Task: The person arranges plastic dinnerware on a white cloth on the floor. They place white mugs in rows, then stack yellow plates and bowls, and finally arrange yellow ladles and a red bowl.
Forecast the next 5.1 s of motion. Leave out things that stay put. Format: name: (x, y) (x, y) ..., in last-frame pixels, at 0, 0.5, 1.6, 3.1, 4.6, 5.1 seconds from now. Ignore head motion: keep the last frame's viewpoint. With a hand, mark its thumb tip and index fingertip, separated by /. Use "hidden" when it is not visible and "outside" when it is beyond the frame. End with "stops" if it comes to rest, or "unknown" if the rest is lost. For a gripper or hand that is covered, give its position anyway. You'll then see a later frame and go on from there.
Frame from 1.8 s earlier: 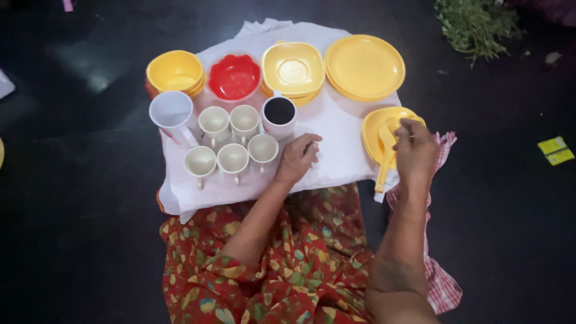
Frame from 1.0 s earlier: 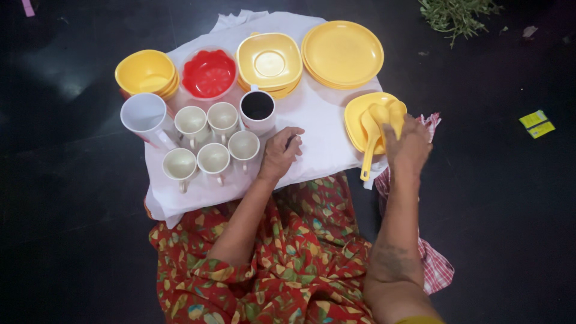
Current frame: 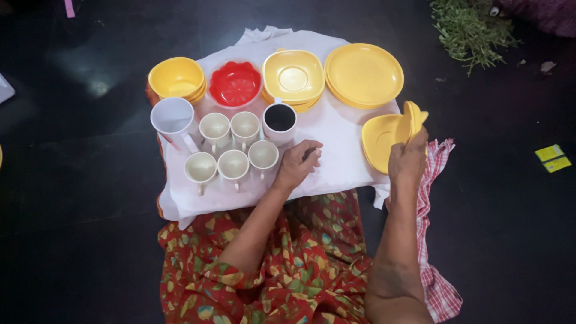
large yellow serving spatula: (405, 133) (313, 144) (316, 161) (317, 164) (311, 169) (313, 163)
bunch of small yellow spoons: (413, 122) (318, 140) (332, 137) (327, 138) (313, 144) (321, 143)
left hand: (319, 153)/(321, 147) (313, 149)/(314, 142) (316, 154)/(311, 139) (312, 149)/(307, 143) (309, 148)/(311, 134) (302, 139)/(315, 135)
right hand: (401, 145)/(417, 126) (312, 162)/(329, 140) (332, 149)/(338, 135) (331, 150)/(338, 138) (322, 158)/(331, 156) (338, 155)/(342, 150)

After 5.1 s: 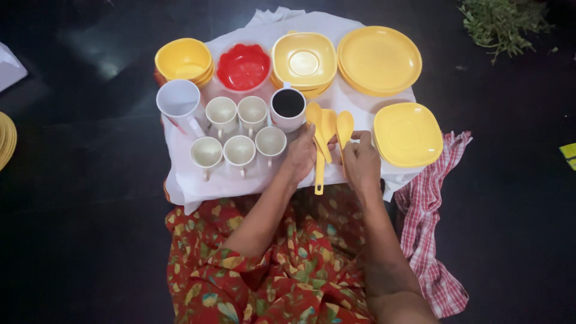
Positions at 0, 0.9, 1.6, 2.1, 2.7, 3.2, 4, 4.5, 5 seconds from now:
large yellow serving spatula: (322, 151) (320, 157) (316, 159) (310, 158) stops
bunch of small yellow spoons: (331, 131) (330, 131) (325, 141) (322, 140) stops
yellow square plate: (408, 134) (408, 134) (408, 134) (408, 134) (400, 131) (405, 114) (301, 60) stops
left hand: (311, 125)/(325, 122) (319, 132)/(322, 110) (329, 138)/(321, 119) (326, 138)/(320, 121) (325, 140)/(321, 124) stops
right hand: (348, 143)/(353, 138) (332, 139)/(341, 131) (329, 139)/(337, 138) (394, 139)/(410, 127) (429, 146)/(437, 144) (440, 129)/(443, 125) (330, 72)/(334, 64) (333, 69)/(337, 59) (419, 132)/(428, 124)

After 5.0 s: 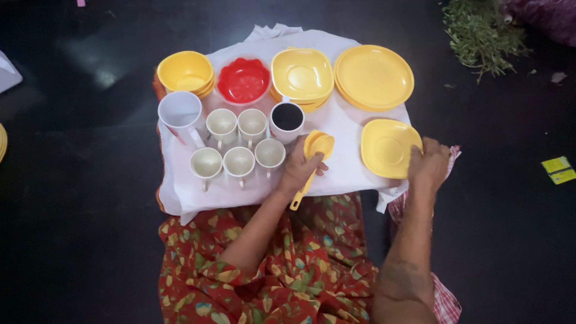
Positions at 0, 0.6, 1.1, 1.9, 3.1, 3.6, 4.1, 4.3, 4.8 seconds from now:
large yellow serving spatula: (307, 171) (306, 171) (304, 172) (305, 170) (308, 171) (310, 169) (310, 166) (313, 166) (317, 154)
bunch of small yellow spoons: (320, 151) (319, 152) (318, 151) (318, 150) (316, 149) (321, 146) (332, 138) (315, 119) (182, 106)
yellow square plate: (392, 148) (386, 114) (303, 70) (297, 71) stops
left hand: (321, 154)/(319, 138) (321, 154)/(319, 139) (319, 155)/(317, 139) (318, 152)/(317, 137) (318, 149)/(315, 138) (306, 144)/(313, 128) (315, 153)/(314, 138) (316, 155)/(317, 145) (313, 154)/(312, 144)
right hand: (414, 146)/(423, 139) (413, 123)/(418, 118) (332, 75)/(333, 70) (388, 99)/(409, 94) (318, 171)/(329, 158) (312, 166)/(325, 147) (331, 153)/(327, 144) (320, 146)/(318, 125) (183, 99)/(178, 97)

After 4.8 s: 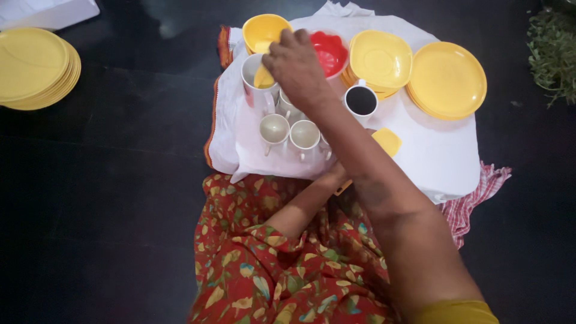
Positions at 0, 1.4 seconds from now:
large yellow serving spatula: (378, 149) (380, 162)
right hand: (274, 66)/(270, 62) (381, 160)/(373, 161)

